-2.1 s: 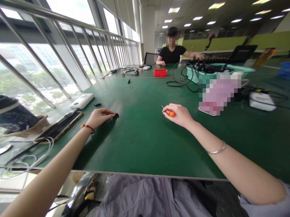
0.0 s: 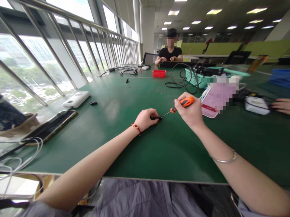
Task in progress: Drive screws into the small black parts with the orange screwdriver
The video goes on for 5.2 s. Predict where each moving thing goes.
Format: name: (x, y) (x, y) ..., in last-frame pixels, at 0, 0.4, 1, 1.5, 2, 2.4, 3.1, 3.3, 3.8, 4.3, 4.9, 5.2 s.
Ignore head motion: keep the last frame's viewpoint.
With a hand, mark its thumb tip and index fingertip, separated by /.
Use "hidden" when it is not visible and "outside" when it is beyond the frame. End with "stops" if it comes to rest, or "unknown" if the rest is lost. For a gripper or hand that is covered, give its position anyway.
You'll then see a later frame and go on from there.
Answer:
orange screwdriver: (181, 105) (181, 105) (182, 106) (182, 105) (180, 105) (180, 106) (177, 107) (177, 105) (174, 104) (171, 105) (173, 103) (174, 110)
right hand: (175, 100)/(180, 107) (175, 100)/(181, 107) (176, 100)/(181, 107) (175, 100)/(180, 107) (173, 102)/(178, 104) (170, 101)/(175, 100) (169, 104)/(172, 101) (169, 103)/(174, 95) (167, 106)/(172, 95) (167, 108)/(168, 101) (166, 106)/(173, 95) (166, 106)/(169, 103)

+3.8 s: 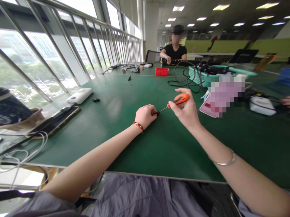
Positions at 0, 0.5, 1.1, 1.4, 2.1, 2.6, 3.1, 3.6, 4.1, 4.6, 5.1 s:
orange screwdriver: (177, 102) (174, 102) (176, 101) (177, 107) (177, 106) (176, 110) (175, 110) (174, 110) (171, 108) stops
right hand: (170, 103)/(175, 93) (169, 106)/(171, 99) (169, 104)/(176, 92) (169, 103)/(171, 101) (169, 105)/(175, 93) (172, 106)/(172, 112) (169, 108)/(170, 112) (166, 107)/(168, 104) (165, 109)/(168, 99) (166, 110)/(172, 93) (163, 110)/(171, 95)

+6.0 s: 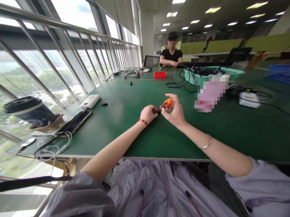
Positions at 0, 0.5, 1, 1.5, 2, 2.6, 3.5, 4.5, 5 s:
orange screwdriver: (166, 104) (168, 104) (170, 107) (166, 110) (164, 112) (164, 113) (165, 112) (177, 103) (175, 104)
small black part: (156, 112) (156, 111) (156, 111) (157, 111) (156, 112) (157, 112) (158, 111) (159, 113) (125, 112)
left hand: (156, 114)/(157, 112) (156, 114)/(157, 112) (156, 114)/(157, 112) (156, 114)/(158, 112) (157, 114)/(158, 113) (157, 114)/(158, 113) (157, 113)/(157, 112) (158, 115)/(158, 115) (125, 115)/(124, 115)
right hand: (162, 108)/(165, 97) (162, 106)/(166, 96) (163, 104)/(163, 107) (161, 113)/(161, 110) (162, 113)/(161, 112) (162, 113)/(160, 113) (161, 113)/(160, 112) (172, 102)/(171, 102) (169, 105)/(169, 105)

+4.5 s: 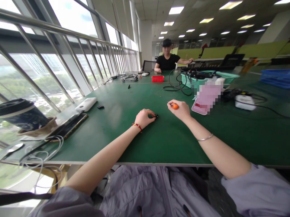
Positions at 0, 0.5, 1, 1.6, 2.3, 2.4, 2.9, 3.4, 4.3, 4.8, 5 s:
orange screwdriver: (174, 106) (172, 107) (170, 109) (169, 109) (168, 109) (166, 111) (165, 116) (164, 117) (172, 107) stops
small black part: (156, 116) (121, 116) (115, 116) (119, 116) (128, 115) (140, 116) (157, 118) stops
left hand: (155, 118)/(155, 118) (121, 118)/(120, 119) (115, 116)/(113, 116) (120, 115)/(117, 116) (129, 116)/(128, 116) (139, 116)/(139, 117) (156, 120)/(157, 119) stops
right hand: (169, 105)/(168, 106) (166, 108)/(166, 109) (165, 110)/(165, 111) (164, 110)/(164, 111) (163, 111)/(162, 111) (161, 114)/(159, 112) (162, 119)/(161, 118) (163, 119)/(161, 119) (165, 105)/(169, 110) (162, 108)/(166, 112) (162, 108)/(167, 112)

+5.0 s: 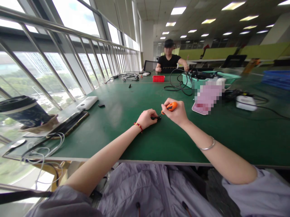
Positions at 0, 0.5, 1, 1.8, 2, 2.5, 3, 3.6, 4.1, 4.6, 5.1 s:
orange screwdriver: (170, 107) (169, 107) (168, 109) (166, 112) (166, 108) (165, 109) (163, 107) (163, 108) (162, 110) (163, 112) (164, 114)
right hand: (162, 106)/(166, 110) (161, 107)/(164, 105) (160, 108)/(162, 103) (157, 111)/(160, 102) (159, 110)/(160, 101) (159, 110)/(160, 101) (159, 110)/(162, 98) (158, 110)/(163, 96) (158, 111)/(162, 98) (155, 112)/(161, 97) (156, 112)/(159, 104)

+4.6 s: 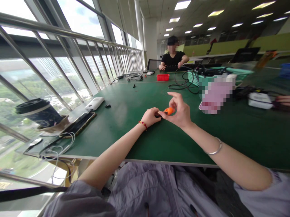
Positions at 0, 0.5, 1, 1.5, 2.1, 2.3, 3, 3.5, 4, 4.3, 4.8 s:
orange screwdriver: (169, 112) (170, 113) (179, 105) stops
right hand: (161, 111)/(167, 96) (162, 112)/(164, 103) (174, 103)/(176, 107) (173, 103)/(175, 107) (173, 103)/(175, 107) (172, 103)/(175, 107) (172, 102)/(175, 107) (169, 104)/(173, 97) (174, 101)/(177, 107) stops

